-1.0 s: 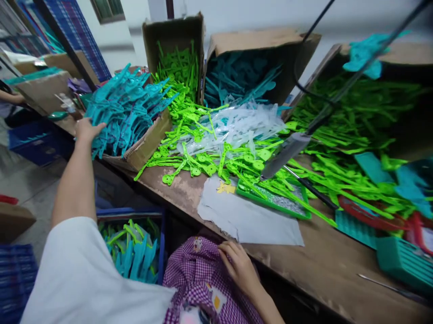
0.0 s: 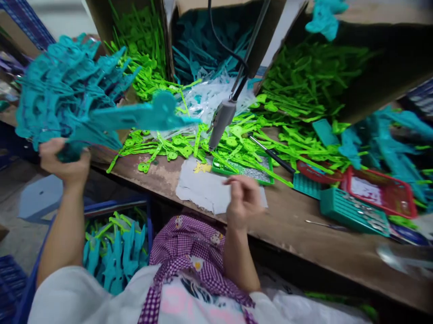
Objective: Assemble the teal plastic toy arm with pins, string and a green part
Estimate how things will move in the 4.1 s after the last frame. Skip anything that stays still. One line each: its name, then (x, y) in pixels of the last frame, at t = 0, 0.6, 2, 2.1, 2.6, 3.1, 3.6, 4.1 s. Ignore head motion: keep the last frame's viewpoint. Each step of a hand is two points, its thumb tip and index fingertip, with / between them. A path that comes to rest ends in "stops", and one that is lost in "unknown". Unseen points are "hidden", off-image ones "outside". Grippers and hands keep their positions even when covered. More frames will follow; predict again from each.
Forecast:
teal plastic toy arm: (112, 121) (211, 203) (259, 155) (261, 153) (258, 155) (253, 155) stops
left hand: (88, 149)/(67, 142) (183, 201)/(183, 185) (251, 191)/(248, 183) (250, 191)/(246, 183) (249, 187)/(245, 179) (248, 185)/(243, 179) stops
right hand: (237, 185)/(231, 180) (261, 232)/(253, 227) (402, 225)/(391, 221) (388, 221)/(379, 218) (378, 214)/(369, 211) (379, 212)/(371, 207) (371, 215)/(365, 212) (363, 212)/(371, 213)

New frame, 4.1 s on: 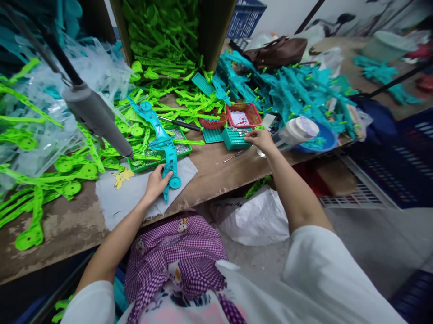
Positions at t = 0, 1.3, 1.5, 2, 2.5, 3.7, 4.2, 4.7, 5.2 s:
teal plastic toy arm: (162, 140) (162, 140) (161, 140) (163, 141) (163, 140) (162, 142) (160, 140) (192, 154) (208, 181)
small metal pin: (244, 137) (173, 163) (170, 154) (172, 163) (173, 162) hidden hidden hidden hidden
left hand: (172, 172)/(169, 166) (172, 172)/(170, 166) (172, 172)/(170, 166) (172, 173)/(171, 167) (172, 173)/(171, 167) (172, 173)/(171, 167) (172, 172)/(170, 166) (186, 208)/(184, 184) (145, 182)/(137, 172)
right hand: (242, 140)/(245, 137) (174, 163)/(172, 163) (173, 152)/(172, 152) (174, 163)/(169, 164) (180, 160)/(180, 162) (174, 165)/(172, 165) (177, 177)/(170, 164) (192, 172)/(193, 172) (216, 203)/(217, 200)

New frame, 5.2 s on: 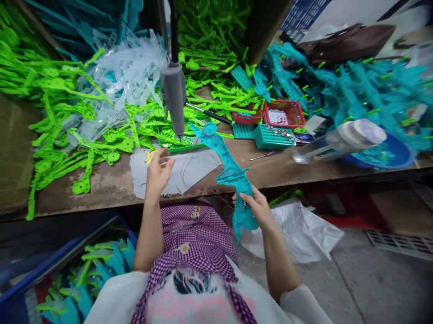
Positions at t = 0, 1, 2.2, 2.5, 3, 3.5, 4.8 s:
teal plastic toy arm: (232, 173) (191, 167) (189, 166) (190, 165) (187, 165) (187, 165) (196, 167)
thin red wire string: (182, 175) (166, 190) (153, 187) (154, 187) (163, 174) (163, 169) (207, 165)
left hand: (174, 158)/(168, 149) (133, 195)/(124, 192) (137, 184)/(137, 187) (138, 185)/(139, 188) (139, 185)/(140, 188) (140, 185)/(140, 187) (165, 168)/(168, 159)
right hand: (238, 193)/(239, 192) (207, 163)/(203, 157) (151, 169)/(150, 172) (153, 172)/(153, 175) (182, 149)/(182, 150) (176, 148)/(178, 150) (245, 151)/(244, 138)

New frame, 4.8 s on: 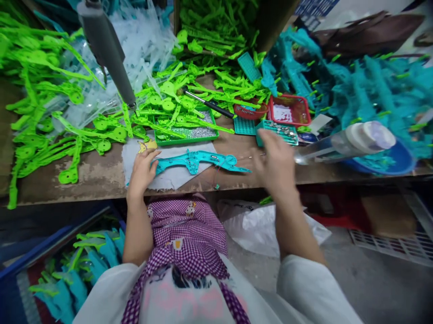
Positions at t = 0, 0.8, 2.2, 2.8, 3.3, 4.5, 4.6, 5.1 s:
thin red wire string: (203, 159) (197, 164) (226, 174) (228, 168) (218, 169) stops
left hand: (159, 160)/(163, 151) (166, 172)/(169, 172) (181, 192)/(183, 199) (181, 174)/(177, 167) (180, 159)/(177, 160) (188, 168)/(183, 154) stops
right hand: (245, 147)/(245, 131) (195, 178)/(194, 158) (192, 198)/(191, 202) (213, 162)/(215, 165) (209, 167)/(210, 168) (199, 162)/(199, 166) (198, 162)/(199, 165) (196, 163)/(196, 167)

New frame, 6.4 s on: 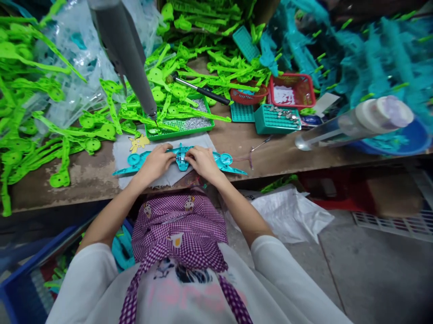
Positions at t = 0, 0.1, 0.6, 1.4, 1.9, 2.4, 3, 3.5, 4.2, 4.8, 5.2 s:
thin red wire string: (210, 159) (210, 160) (206, 155) (203, 155) (203, 154) (205, 155) (192, 158) (186, 157) (178, 155) (179, 156) (175, 155)
left hand: (176, 158)/(178, 159) (176, 159)/(176, 161) (171, 152)/(168, 154) (167, 150)/(164, 150) (168, 152)/(164, 151) (167, 155)/(164, 155) (128, 161)/(125, 161) (117, 164)/(115, 164) (84, 169)/(84, 174) (84, 173)/(83, 175) (86, 165)/(89, 171)
right hand: (185, 157)/(185, 159) (186, 156)/(186, 159) (204, 158)/(203, 159) (188, 159)/(190, 154) (190, 152)/(188, 154) (186, 162)/(184, 162) (204, 169)/(206, 167) (197, 185)/(200, 184) (195, 123)/(192, 130) (220, 157)/(215, 155) (216, 150)/(213, 154)

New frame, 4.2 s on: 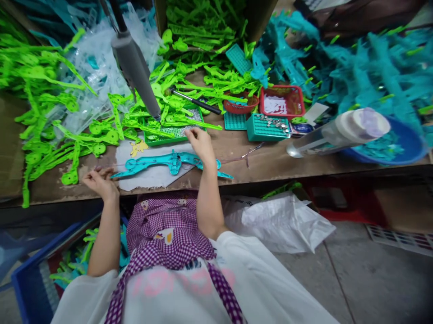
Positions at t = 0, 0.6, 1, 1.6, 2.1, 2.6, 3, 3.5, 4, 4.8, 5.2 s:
thin red wire string: (173, 160) (174, 161) (169, 161) (167, 162) (167, 160) (169, 159) (167, 158) (172, 158) (171, 165) (159, 166) (161, 166)
left hand: (92, 171)/(92, 175) (92, 174)/(91, 176) (94, 168)/(96, 173) (91, 164)/(88, 169) (87, 159)/(87, 162) (108, 164)/(100, 165) (106, 166)/(96, 168) (108, 170)/(102, 168) (107, 170)/(101, 170) (93, 154)/(85, 151) (106, 153)/(98, 147)
right hand: (186, 133)/(185, 138) (210, 163)/(207, 161) (205, 157)/(204, 160) (201, 151)/(200, 139) (188, 160)/(191, 152) (173, 156)/(175, 157) (171, 149)/(173, 146) (150, 170)/(148, 161) (162, 175)/(160, 167) stops

